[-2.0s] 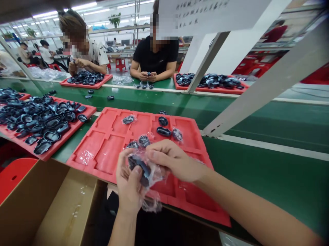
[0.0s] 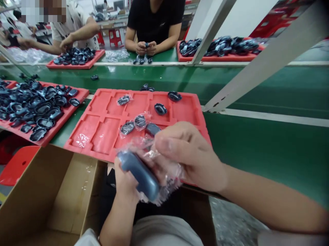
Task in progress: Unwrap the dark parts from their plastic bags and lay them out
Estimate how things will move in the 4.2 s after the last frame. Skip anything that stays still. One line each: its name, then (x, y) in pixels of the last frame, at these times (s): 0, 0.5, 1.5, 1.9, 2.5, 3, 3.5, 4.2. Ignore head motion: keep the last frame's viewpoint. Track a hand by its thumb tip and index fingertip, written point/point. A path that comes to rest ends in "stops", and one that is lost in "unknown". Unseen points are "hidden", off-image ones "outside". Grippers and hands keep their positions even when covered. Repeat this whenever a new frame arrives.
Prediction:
dark oval shell: (123, 100) (123, 100) (123, 100) (123, 100) (123, 100) (123, 100) (123, 100) (117, 141)
dark oval shell: (140, 122) (140, 122) (137, 132) (137, 139) (133, 149) (138, 145) (146, 87) hidden
blue-gray oval cover: (139, 176) (138, 133) (167, 82) (167, 82) (167, 82) (167, 82) hidden hidden
bunch of clear plastic bags: (147, 171) (124, 148) (125, 150) (121, 145) (119, 149) (117, 151) (121, 143) (112, 153)
left hand: (134, 164)/(143, 159) (133, 139)/(125, 149) (135, 142)/(134, 142) (132, 141)/(126, 134) (124, 146)/(121, 142) (127, 138)/(124, 147) (118, 136)/(114, 135) (120, 141)/(117, 138)
right hand: (148, 139)/(167, 167) (149, 130)/(142, 130) (143, 135)/(123, 119) (138, 131)/(142, 134) (137, 142)/(143, 153) (138, 140)/(136, 140) (149, 83)/(149, 88) (122, 138)/(121, 137)

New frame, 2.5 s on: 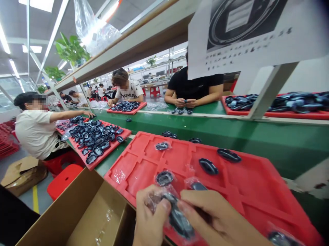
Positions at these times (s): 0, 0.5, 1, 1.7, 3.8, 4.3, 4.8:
dark oval shell: (162, 146) (162, 146) (162, 146) (154, 190) hidden hidden hidden
dark oval shell: (172, 208) (179, 205) (188, 139) hidden hidden hidden hidden
dark oval shell: (204, 222) (204, 222) (204, 222) hidden hidden hidden (169, 196)
bunch of clear plastic bags: (156, 201) (154, 202) (158, 194) (148, 202) (160, 193) (166, 202) (161, 207)
left hand: (163, 200)/(158, 193) (166, 191)/(161, 200) (156, 184)/(152, 181) (158, 191)/(154, 186) (153, 187)/(153, 187) (162, 186)/(159, 188) (167, 196)/(163, 199)
right hand: (181, 201)/(187, 219) (181, 199)/(178, 198) (191, 137)/(190, 141) (163, 189)/(161, 187) unknown

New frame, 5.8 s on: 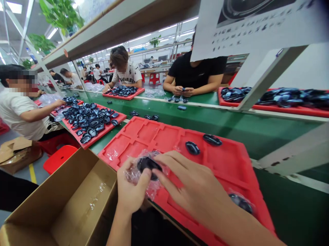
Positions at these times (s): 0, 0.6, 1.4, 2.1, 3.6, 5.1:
blue-gray oval cover: hidden (158, 180) (158, 180) (158, 180) (158, 180) (179, 214)
dark oval shell: (148, 166) (153, 167) (153, 169) (164, 155) hidden hidden
glossy black oval shell: (212, 140) (212, 140) (212, 140) (212, 140) (203, 123) hidden
bunch of clear plastic bags: (141, 178) (139, 179) (150, 183) (154, 179) (149, 178) (160, 205)
left hand: (148, 167)/(146, 167) (149, 165)/(150, 170) (152, 167)/(152, 166) (149, 161)/(150, 170) (151, 162)/(150, 168) (170, 211)/(170, 199)
right hand: (161, 167)/(155, 164) (160, 169)/(154, 170) (156, 161)/(156, 164) (171, 150)/(164, 147) (202, 126)/(200, 126) (198, 193)/(212, 224)

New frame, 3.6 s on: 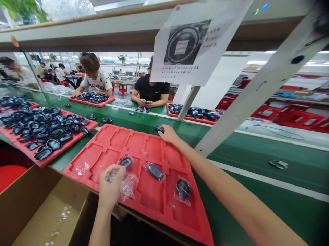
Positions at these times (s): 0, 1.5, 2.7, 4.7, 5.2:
blue-gray oval cover: (155, 171) (151, 204) (151, 182) (154, 145) (134, 155)
bunch of clear plastic bags: (123, 183) (135, 206) hidden (122, 187) (130, 189)
left hand: (125, 166)/(124, 173) (143, 208)/(142, 197) unknown
right hand: (159, 131)/(158, 131) (162, 184)/(171, 205) (144, 167)/(144, 177) (157, 139)/(159, 140) (141, 158)/(135, 156)

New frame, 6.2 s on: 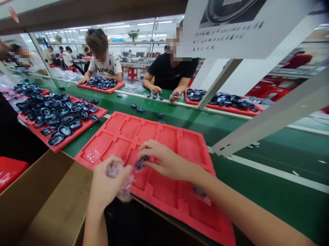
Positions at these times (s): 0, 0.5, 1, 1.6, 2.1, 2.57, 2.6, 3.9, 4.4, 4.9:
dark oval shell: (141, 163) (172, 196) (216, 241) (191, 203) (168, 170) (170, 120) (172, 121) (186, 123) stops
dark oval shell: (199, 191) (199, 191) (199, 191) (199, 191) (199, 191) (199, 191) (199, 191) (184, 206) outside (186, 230)
bunch of clear plastic bags: (120, 179) (155, 206) outside (167, 210) (153, 188) (157, 182) (158, 181) (170, 226) (172, 241) outside
left hand: (129, 166)/(124, 167) (170, 197)/(161, 200) (207, 231)/(206, 224) (169, 184)/(165, 195) (150, 168)/(144, 183) (151, 177)/(151, 166) (150, 177)/(152, 163) (184, 209)/(177, 208) unknown
right hand: (142, 161)/(136, 163) (168, 189)/(183, 204) (236, 220)/outside (194, 190)/(183, 188) (166, 162)/(162, 164) (174, 117)/(171, 118) (176, 118)/(171, 119) (194, 198)/(216, 228) unknown

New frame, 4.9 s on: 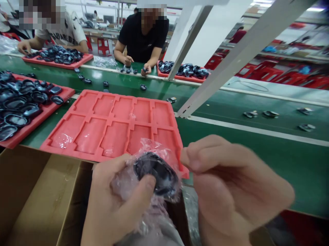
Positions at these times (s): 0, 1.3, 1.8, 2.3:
dark oval shell: (156, 175) (151, 100) hidden hidden
bunch of clear plastic bags: (144, 202) (133, 152) (181, 177) outside
left hand: (148, 176)/(136, 162) (133, 141)/(130, 151) (170, 161)/(171, 157) outside
right hand: (187, 165)/(187, 167) (154, 97)/(153, 96) (179, 205)/(186, 165) outside

